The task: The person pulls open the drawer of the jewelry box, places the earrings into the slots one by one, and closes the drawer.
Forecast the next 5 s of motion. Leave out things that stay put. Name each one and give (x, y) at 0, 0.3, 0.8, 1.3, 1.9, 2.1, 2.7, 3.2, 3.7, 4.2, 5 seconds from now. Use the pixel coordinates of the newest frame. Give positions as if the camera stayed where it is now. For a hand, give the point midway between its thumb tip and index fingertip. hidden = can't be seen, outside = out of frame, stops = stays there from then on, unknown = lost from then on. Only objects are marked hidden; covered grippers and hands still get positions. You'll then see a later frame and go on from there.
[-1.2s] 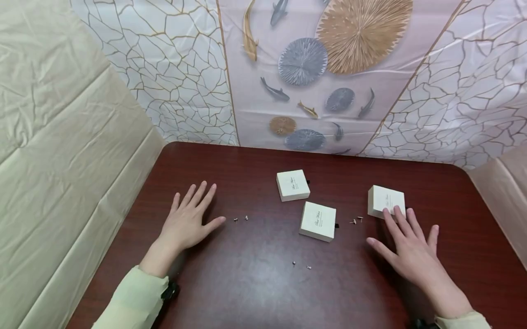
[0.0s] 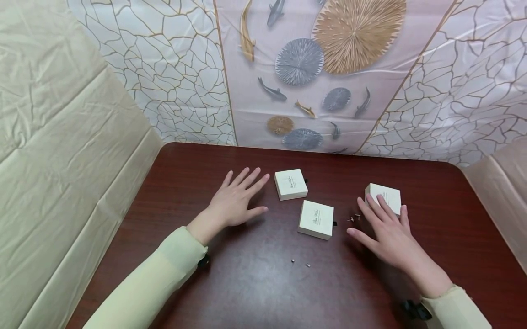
cream jewelry box with sliding drawer: (291, 184) (291, 184) (291, 184) (291, 184) (294, 184) (294, 184) (292, 185) (281, 186) (270, 185) (262, 186) (254, 186)
right hand: (357, 214) (351, 211) (343, 209) (339, 209) (334, 207) (333, 204) (325, 194) (312, 191) (297, 186) (288, 183) (279, 186)

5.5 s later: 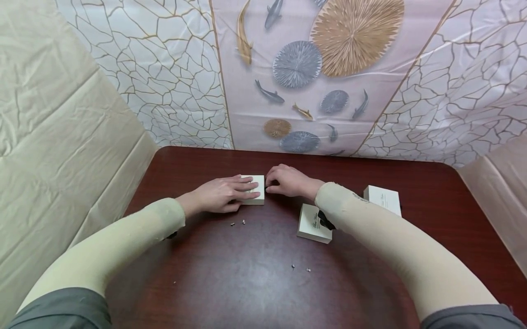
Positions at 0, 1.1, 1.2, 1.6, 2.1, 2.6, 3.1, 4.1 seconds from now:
right hand: (273, 190) (275, 190) (276, 190) (278, 191) (282, 191) (285, 191) (291, 191) (295, 192)

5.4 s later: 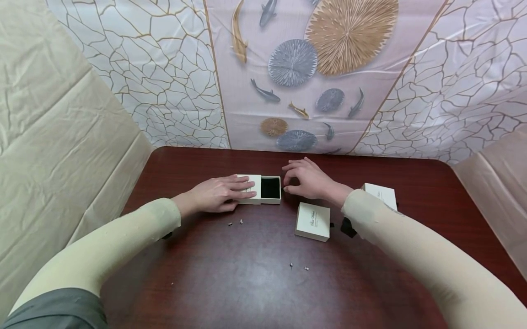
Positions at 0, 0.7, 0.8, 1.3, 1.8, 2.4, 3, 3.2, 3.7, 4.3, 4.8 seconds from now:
left hand: (251, 198) (251, 198) (251, 198) (247, 194) (237, 190) (235, 191) (237, 192) (238, 192) (239, 192) (243, 195) (248, 197)
right hand: (292, 189) (283, 199) (281, 201) (274, 207) (259, 215) (250, 221) (248, 223) (248, 222) (246, 224) (253, 216) (269, 197)

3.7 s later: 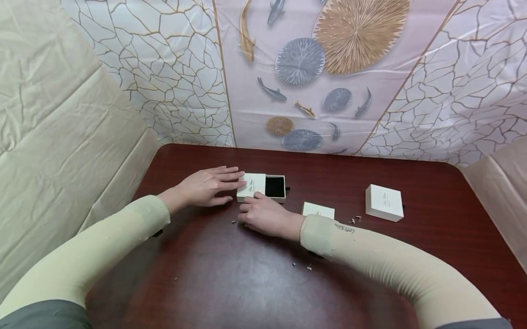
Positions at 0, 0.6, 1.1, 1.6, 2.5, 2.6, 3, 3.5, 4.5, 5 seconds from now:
right hand: (250, 222) (257, 215) (274, 196) (278, 184) stops

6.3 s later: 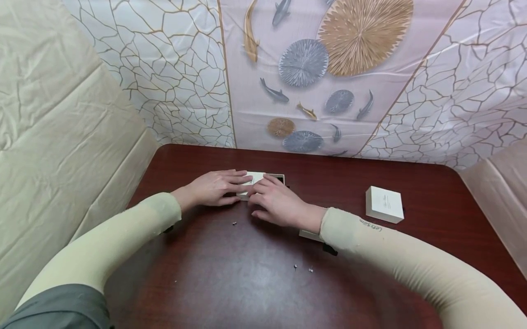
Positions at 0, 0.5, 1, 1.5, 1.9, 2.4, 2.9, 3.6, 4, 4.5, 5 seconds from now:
right hand: (257, 208) (248, 220) (243, 224) (242, 226) (244, 228) (244, 225) (241, 226) (245, 232) (248, 235) (249, 241) (250, 240)

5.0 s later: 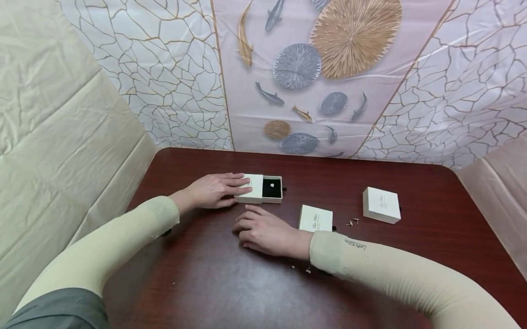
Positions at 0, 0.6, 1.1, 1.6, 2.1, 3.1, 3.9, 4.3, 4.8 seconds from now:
right hand: (247, 241) (264, 231) (274, 215) (280, 201) (279, 192) stops

